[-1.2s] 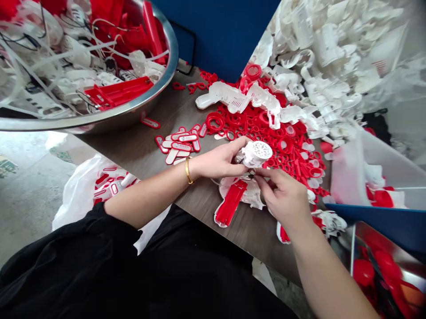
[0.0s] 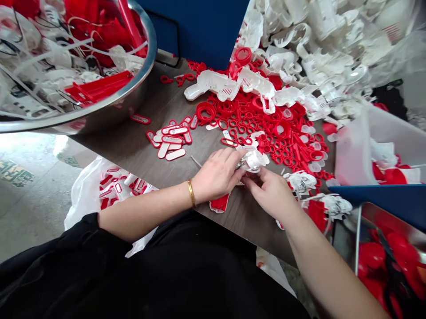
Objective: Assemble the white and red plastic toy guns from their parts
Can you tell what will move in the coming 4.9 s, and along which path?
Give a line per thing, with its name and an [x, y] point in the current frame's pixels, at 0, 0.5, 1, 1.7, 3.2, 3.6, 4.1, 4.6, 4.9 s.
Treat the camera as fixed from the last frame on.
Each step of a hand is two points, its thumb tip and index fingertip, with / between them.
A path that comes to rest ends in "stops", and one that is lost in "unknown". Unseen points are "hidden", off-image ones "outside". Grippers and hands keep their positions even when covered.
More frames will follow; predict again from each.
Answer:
white and red toy gun half: [234, 182] [229, 183] [228, 183] [223, 188] [218, 182] [219, 180] [215, 185] [219, 182] [211, 194]
left hand: [245, 171]/[247, 156] [240, 171]/[240, 156] [239, 172]/[240, 160] [225, 196]/[224, 171] [222, 185]/[224, 171] [225, 182]/[222, 170] [222, 191]/[225, 172] [224, 212]/[231, 195] [234, 189]/[231, 184]
right hand: [245, 179]/[243, 179] [239, 184]/[239, 187] [236, 187]/[237, 187] [237, 193]/[226, 171] [242, 181]/[238, 172] [242, 178]/[239, 172] [236, 186]/[237, 180] [235, 189]/[239, 183] [231, 191]/[237, 183]

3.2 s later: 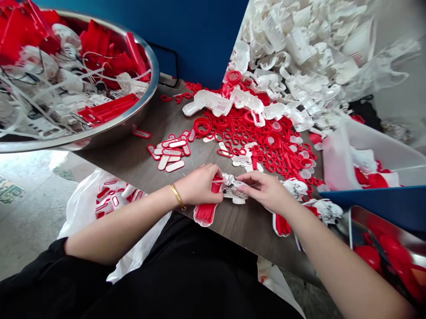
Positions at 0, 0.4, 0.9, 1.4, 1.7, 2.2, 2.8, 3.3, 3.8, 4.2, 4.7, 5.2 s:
white and red toy gun half: [217, 191] [218, 190] [214, 194] [217, 191] [210, 203] [213, 210] [215, 193] [216, 194] [213, 186] [210, 174] [208, 172] [202, 173]
white and red toy gun half: [285, 204] [285, 204] [285, 204] [285, 204] [285, 204] [285, 204] [285, 204] [285, 204] [275, 198] [270, 198] [252, 189] [252, 189]
white and red toy gun half: [318, 213] [318, 213] [318, 213] [318, 213] [318, 213] [318, 213] [318, 213] [318, 213] [318, 213] [320, 218] [292, 221] [300, 224]
red ring trigger: hidden hidden hidden hidden hidden hidden [223, 201] [225, 203] [212, 186] stops
left hand: [220, 194]/[222, 180] [223, 191]/[220, 179] [221, 199]/[223, 181] [223, 220]/[229, 203] [232, 197]/[229, 192] [228, 203]/[230, 193] [237, 193]/[232, 180] [226, 195]/[230, 176] [222, 186]/[232, 171] [268, 219]/[277, 195] [216, 175]/[216, 146] [182, 155]/[180, 131]
right hand: [239, 190]/[235, 181] [239, 187]/[236, 181] [234, 194]/[235, 188] [233, 198]/[237, 191] [229, 200]/[235, 192] [246, 222]/[228, 219] [230, 195]/[234, 200] [221, 204]/[225, 207] [244, 194]/[260, 169] [289, 204]/[307, 188] [276, 207]/[299, 188] [290, 191]/[290, 169]

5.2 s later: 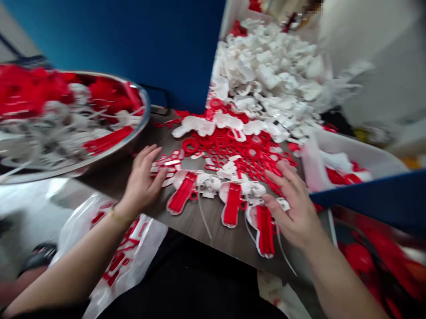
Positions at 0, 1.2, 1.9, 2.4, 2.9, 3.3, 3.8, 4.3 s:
white and red toy gun half: [236, 198] [236, 198] [236, 198] [236, 198] [245, 196] [248, 197] [247, 197] [241, 199]
white and red toy gun half: [268, 222] [283, 238] [285, 237] [283, 233] [278, 235] stops
orange battery pack: hidden outside [323, 212] [338, 215] [280, 169] [265, 167] [267, 167] [219, 151]
left hand: [168, 172]/[166, 152] [285, 259]/[291, 221] [287, 251]/[294, 213] [290, 254]/[294, 214] [254, 210]/[252, 179] [251, 210]/[255, 179] [252, 210]/[256, 180] [202, 196]/[189, 165]
right hand: [260, 195]/[260, 176] [416, 256]/[391, 242] [296, 199]/[293, 199] [301, 201]/[300, 199] [257, 166]/[259, 161] [248, 166]/[248, 163] [249, 165]/[252, 163] [207, 150]/[212, 147]

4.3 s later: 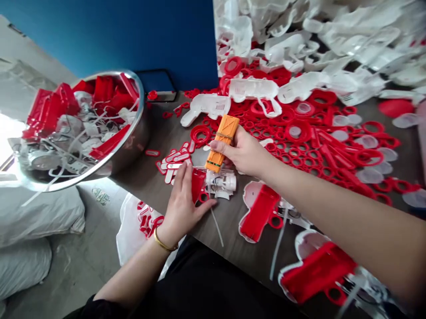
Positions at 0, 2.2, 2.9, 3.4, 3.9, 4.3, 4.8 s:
white and red toy gun half: [268, 208] [268, 208] [268, 208] [268, 208] [268, 208] [264, 222] [258, 221]
white and red toy gun half: [329, 273] [329, 273] [329, 273] [324, 284] [369, 295] stops
orange battery pack: [222, 144] hidden outside stops

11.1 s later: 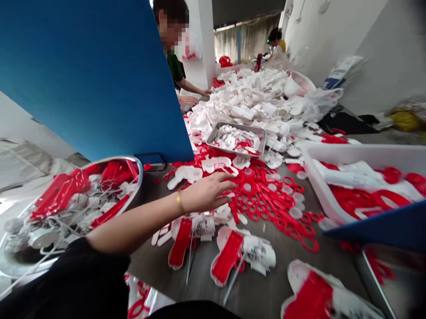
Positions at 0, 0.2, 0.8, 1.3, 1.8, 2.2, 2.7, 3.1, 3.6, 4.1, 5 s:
white and red toy gun half: [236, 251] [230, 260] [216, 249] [217, 273] stops
white and red toy gun half: [319, 297] [313, 314] [277, 295] [276, 300] [258, 302] [259, 300] [261, 305] outside [253, 310] stops
translucent round plastic cap: hidden hidden hidden hidden hidden hidden [267, 192] [249, 312] outside outside outside
left hand: [230, 200]/[235, 190] [227, 270]/[239, 252] [237, 258]/[239, 230] [274, 305]/[289, 287] [252, 207]/[254, 202] [297, 214]/[296, 210] [275, 202]/[271, 203] outside/[248, 282] outside/[240, 313] outside outside/[261, 318]

